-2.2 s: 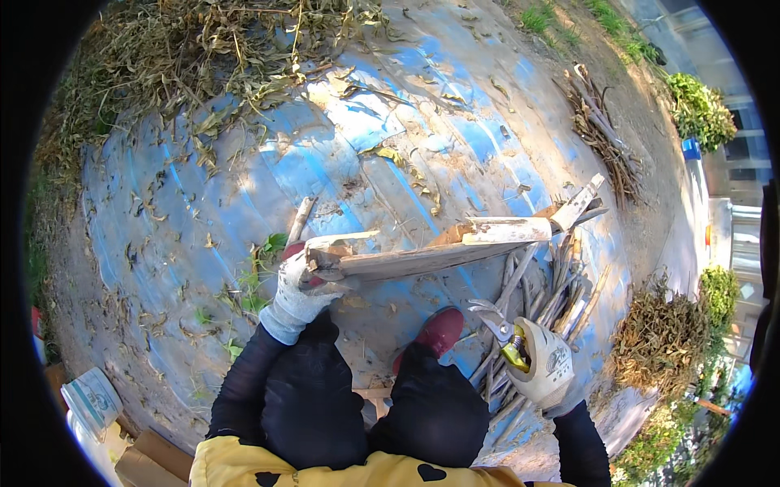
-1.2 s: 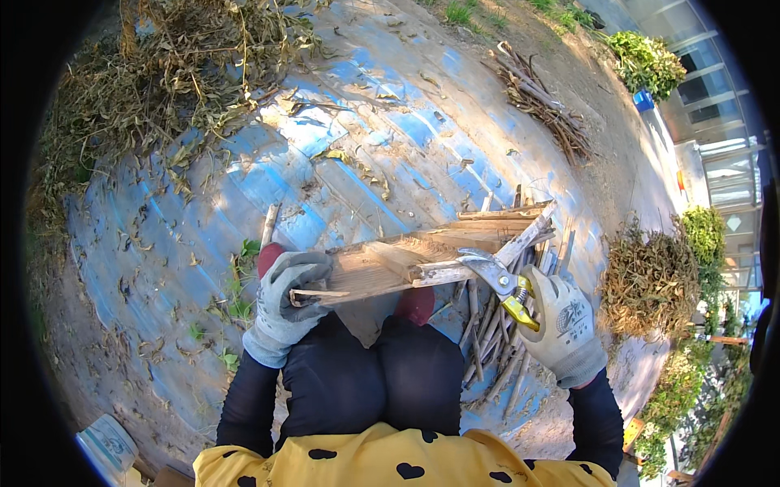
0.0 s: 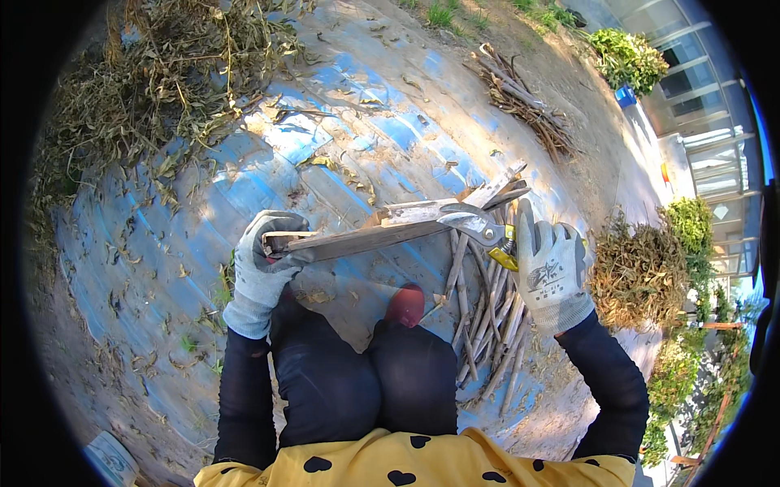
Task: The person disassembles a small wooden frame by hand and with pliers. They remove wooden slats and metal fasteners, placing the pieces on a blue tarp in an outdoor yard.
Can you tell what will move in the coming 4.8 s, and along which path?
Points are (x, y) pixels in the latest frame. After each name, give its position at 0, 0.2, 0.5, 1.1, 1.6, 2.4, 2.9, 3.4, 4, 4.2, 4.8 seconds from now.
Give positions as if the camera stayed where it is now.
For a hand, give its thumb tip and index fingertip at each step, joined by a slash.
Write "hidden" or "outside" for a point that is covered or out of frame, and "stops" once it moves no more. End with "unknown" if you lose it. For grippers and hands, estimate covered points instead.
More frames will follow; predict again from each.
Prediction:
wooden framed panel: (390, 235) (394, 243) (410, 248) (429, 247) (418, 240) (422, 223) (409, 220) (394, 218) (409, 200) (412, 204) (411, 228)
yellow-handled pruning shears: (497, 240) (487, 243) (491, 259) (514, 254) (494, 230) (557, 275) (449, 245) (432, 200) (394, 183) (403, 189) (474, 255)
pale pointed wooden slat: (494, 187) (507, 198) (514, 206) (484, 207) (474, 195) hidden hidden hidden hidden hidden hidden
short pale wooden slat: (417, 213) (418, 230) (416, 245) (396, 238) (391, 225) (387, 198) (381, 185) (391, 171) (375, 153) (387, 164) hidden
left hand: (313, 250)/(299, 229) (315, 261)/(294, 214) (353, 282)/(355, 237) (334, 276)/(335, 251) (340, 255)/(329, 241) (343, 229)/(325, 220) (337, 219)/(318, 209) (340, 206)/(325, 197) (338, 194)/(320, 180) (338, 204)/(320, 194) (346, 232)/(327, 222)
right hand: (530, 256)/(529, 208) (512, 270)/(524, 218) (499, 299)/(524, 247) (533, 282)/(542, 247) (509, 253)/(516, 226) (561, 255)/(558, 255) (469, 275)/(480, 245) (448, 221)/(454, 207) (383, 215)/(410, 194) (398, 228)/(425, 197) (463, 287)/(489, 252)

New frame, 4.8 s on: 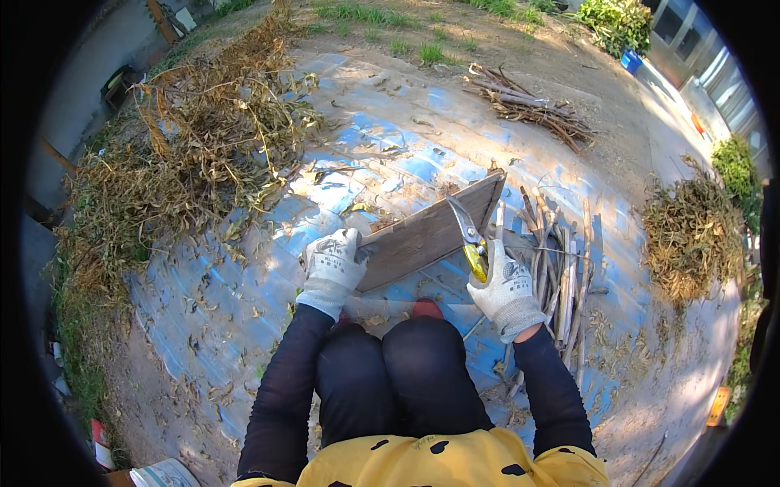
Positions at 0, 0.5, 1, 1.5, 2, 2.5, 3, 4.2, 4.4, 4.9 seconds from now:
wooden framed panel: (420, 237) (415, 224) (412, 221) (413, 220) (410, 222) (414, 219) (411, 222) (409, 221) (401, 227) (400, 228)
yellow-handled pruning shears: (473, 246) (482, 208) (479, 199) (471, 204) (449, 220) (432, 220) (441, 218) (423, 221) (430, 211) (423, 223)
left hand: (370, 249)/(353, 244) (356, 225)/(340, 223) (347, 219)/(334, 220) (348, 221)/(333, 222) (345, 223)/(331, 222) (352, 219)/(337, 214) (358, 217)/(336, 214) (360, 217)/(339, 217) (358, 222)/(338, 221) (358, 230)/(340, 229)
right hand: (470, 275)/(488, 241) (498, 235)/(508, 205) (496, 223)/(504, 199) (481, 229)/(490, 206) (467, 239)/(472, 225) (448, 238)/(456, 229) (457, 232)/(461, 211) (434, 244)/(446, 221) (449, 222)/(450, 203) (434, 243)/(441, 237)

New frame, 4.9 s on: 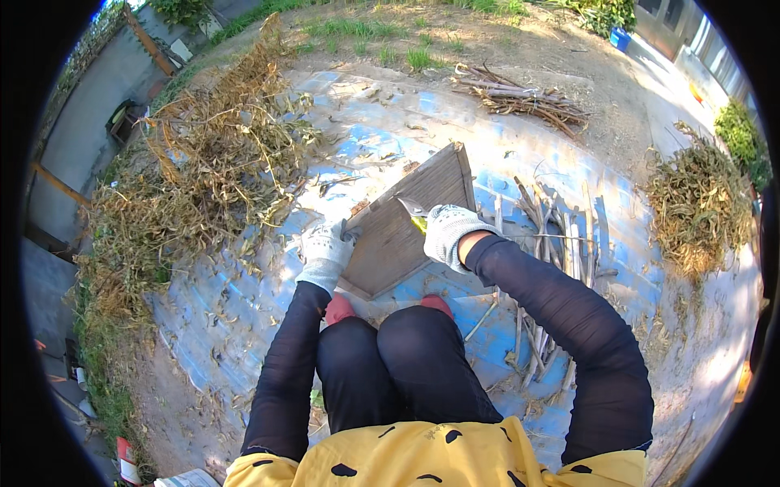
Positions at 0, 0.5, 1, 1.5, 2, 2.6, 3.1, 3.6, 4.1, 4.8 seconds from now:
wooden framed panel: (402, 225) (400, 226) (400, 219) (405, 221) (407, 214) (383, 233) (413, 204) (460, 196) (486, 194) (482, 193)
yellow-handled pruning shears: (419, 218) (443, 245) (394, 251) (371, 254) (346, 273) (366, 234) (415, 239) (480, 210) (513, 198) (510, 194)
left hand: (363, 230)/(347, 230) (316, 229)/(299, 204) (325, 238)/(315, 220) (335, 241)/(324, 228) (336, 241)/(323, 230) (335, 267)/(321, 254) (364, 208)/(348, 191) (453, 170)/(440, 146) (487, 164)/(483, 140) (487, 159)/(480, 133)
right hand: (430, 235)/(439, 230) (447, 267)/(457, 242) (412, 274)/(415, 246) (380, 276)/(386, 256) (337, 272)/(327, 280) (355, 244)/(349, 239) (423, 262)/(432, 240) (476, 243)/(493, 221) (511, 225)/(523, 208) (510, 220)/(523, 207)

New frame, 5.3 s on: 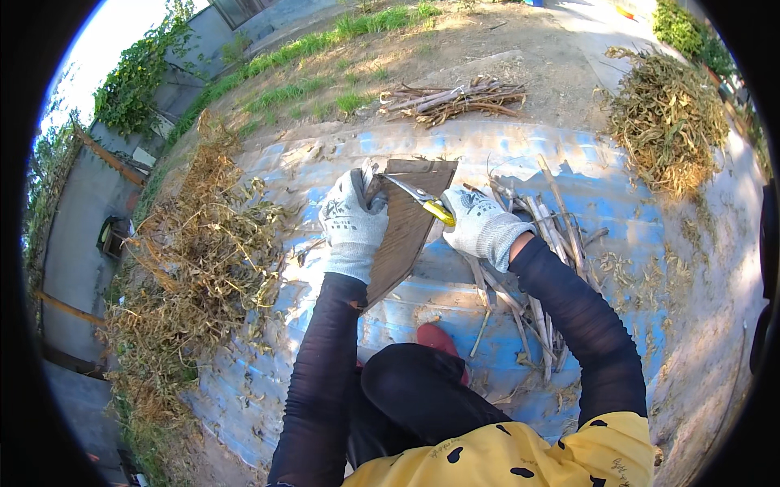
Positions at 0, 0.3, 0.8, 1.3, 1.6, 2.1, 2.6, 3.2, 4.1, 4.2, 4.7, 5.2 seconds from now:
wooden framed panel: (400, 225) (401, 226) (404, 226) (384, 229) (384, 227) (400, 218) (387, 227) (398, 220) (388, 231) (389, 231) (388, 237) (385, 226)
yellow-handled pruning shears: (434, 208) (447, 214) (447, 211) (409, 213) (428, 194) (441, 206) (428, 213) (426, 214) (405, 231) (407, 231) (400, 228) (369, 216)
left hand: (378, 197)/(360, 177) (382, 199)/(364, 178) (384, 198)/(364, 176) (368, 190)/(346, 177) (366, 193)/(347, 180) (376, 193)/(357, 178) (367, 202)/(346, 181) (383, 192)/(363, 179) (371, 205)/(349, 189) (368, 206)/(348, 192) (367, 210)/(345, 196) (361, 203)/(344, 181)
right hand: (447, 229)/(451, 208) (459, 237)/(462, 217) (457, 231)/(465, 212) (410, 226)/(413, 228) (451, 206)/(455, 193) (448, 231)/(452, 201) (440, 236)/(444, 197) (414, 237)/(446, 188) (418, 232)/(403, 227) (423, 245)/(403, 226) (413, 213)/(405, 240) (390, 202)/(373, 220)

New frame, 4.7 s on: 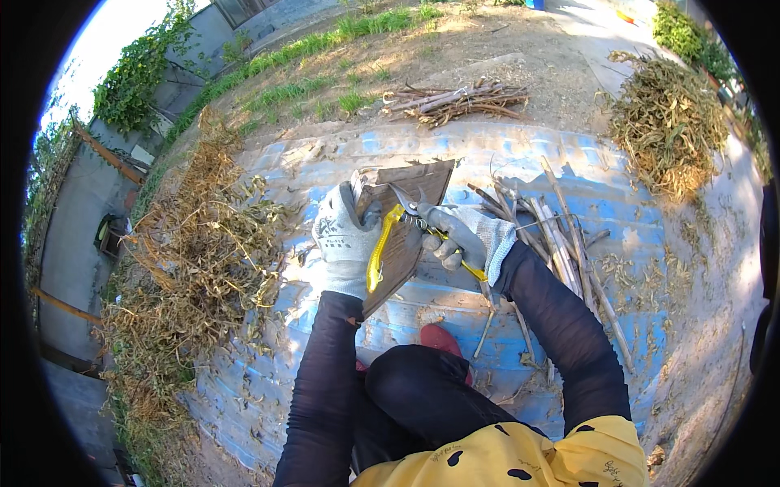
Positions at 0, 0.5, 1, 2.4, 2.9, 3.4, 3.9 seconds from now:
wooden framed panel: (396, 234) (393, 223) (393, 221) (422, 258) (433, 249) (428, 245) (434, 237)
yellow-handled pruning shears: (409, 225) (377, 213) (383, 207) (515, 261) (493, 252) (483, 244) (478, 241)
left hand: (375, 207)/(353, 192) (369, 200)/(352, 177) (381, 197)/(361, 175) (481, 212)/(474, 184) (458, 207)/(447, 179) (442, 206)/(432, 182) (432, 200)/(417, 181)
right hand: (423, 209)/(414, 237) (399, 199)/(380, 216) (395, 220)/(396, 217) (507, 288)/(532, 246) (487, 278)/(494, 225) (479, 271)/(478, 215) (478, 257)/(461, 222)

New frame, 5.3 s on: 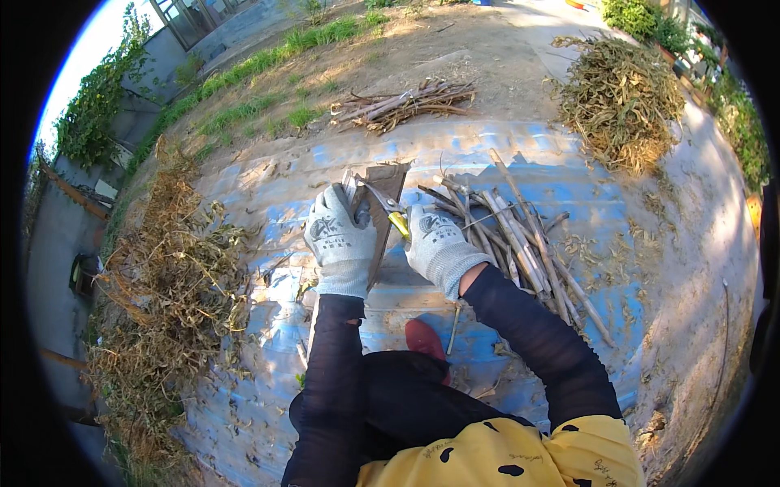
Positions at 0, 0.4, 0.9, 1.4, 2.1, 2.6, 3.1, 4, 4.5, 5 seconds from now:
wooden framed panel: (375, 231) (374, 233) (377, 231) (358, 239) (376, 239) (322, 272) (325, 281) (308, 271) (309, 267) (307, 259)
yellow-handled pruning shears: (397, 219) (399, 212) (398, 207) (390, 222) (395, 210) (358, 247) (379, 263) (371, 246) (390, 257) (451, 311)
left hand: (362, 207)/(342, 194) (363, 209)/(344, 195) (360, 199)/(339, 188) (338, 208)/(315, 194) (363, 216)/(345, 198) (328, 243)/(313, 223) (337, 295)/(310, 241) (291, 281)/(267, 276) (293, 280)/(267, 277) (284, 270)/(259, 268)
right hand: (409, 241)/(415, 221) (411, 232)/(413, 219) (406, 221)/(409, 209) (397, 244)/(402, 217) (404, 229)/(411, 212) (361, 272)/(373, 258) (379, 279)/(390, 273) (366, 265)/(377, 260) (379, 270)/(380, 261) (443, 327)/(454, 303)

